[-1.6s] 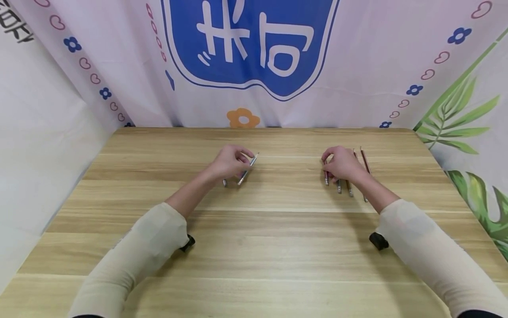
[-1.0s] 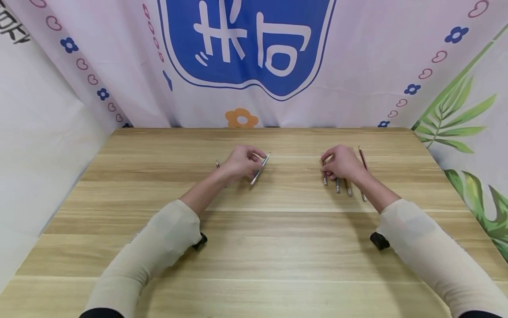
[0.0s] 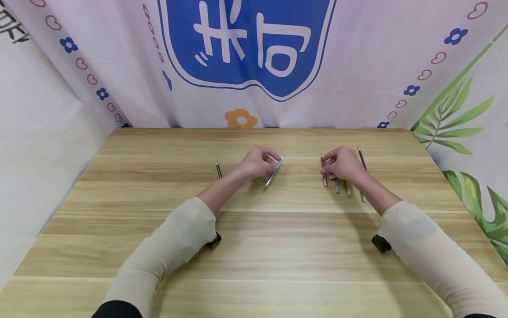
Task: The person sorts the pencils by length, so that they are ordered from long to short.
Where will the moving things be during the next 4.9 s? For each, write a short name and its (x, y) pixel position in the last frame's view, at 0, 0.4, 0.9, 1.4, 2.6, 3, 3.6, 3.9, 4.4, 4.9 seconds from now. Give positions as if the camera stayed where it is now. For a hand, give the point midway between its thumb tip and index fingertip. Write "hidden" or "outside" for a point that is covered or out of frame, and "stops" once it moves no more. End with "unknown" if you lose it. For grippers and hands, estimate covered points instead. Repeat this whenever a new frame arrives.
short blue striped pencil: (274, 172) (281, 173) (289, 174) (296, 172) (306, 169) (310, 168) (314, 171) stops
left hand: (271, 165) (278, 167) (286, 168) (291, 166) (301, 162) (304, 161) (307, 163) (306, 164) (307, 163) (310, 165)

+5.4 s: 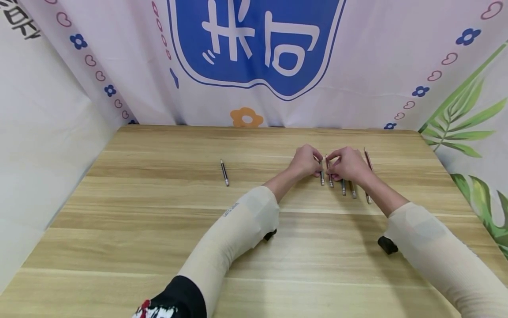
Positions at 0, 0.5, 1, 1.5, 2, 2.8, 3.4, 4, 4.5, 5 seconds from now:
left hand: (315, 165) (307, 164) (294, 164) (279, 163) (260, 161) (232, 161) (217, 161) (217, 166) (219, 167) (221, 165)
right hand: (318, 166) (321, 166) (324, 165) (322, 164) (309, 167) (288, 169) (266, 167) (257, 168) (256, 168) (249, 169)

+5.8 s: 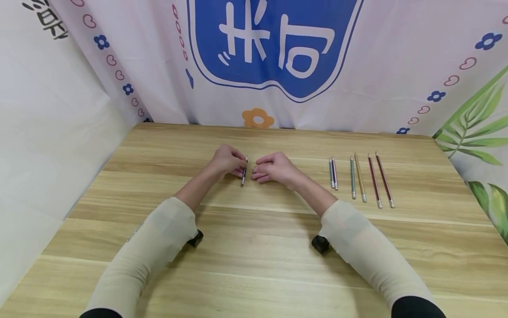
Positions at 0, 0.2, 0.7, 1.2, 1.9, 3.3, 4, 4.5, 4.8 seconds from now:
short black pencil: (245, 171) (248, 172) (258, 172) (268, 173) (281, 174) (300, 174) (310, 175) (315, 176) (319, 175)
left hand: (240, 164) (244, 163) (254, 164) (264, 165) (277, 165) (295, 165) (305, 166) (311, 168) (314, 168)
right hand: (249, 166) (250, 166) (261, 167) (271, 167) (282, 168) (303, 168) (314, 168) (323, 167) (329, 165)

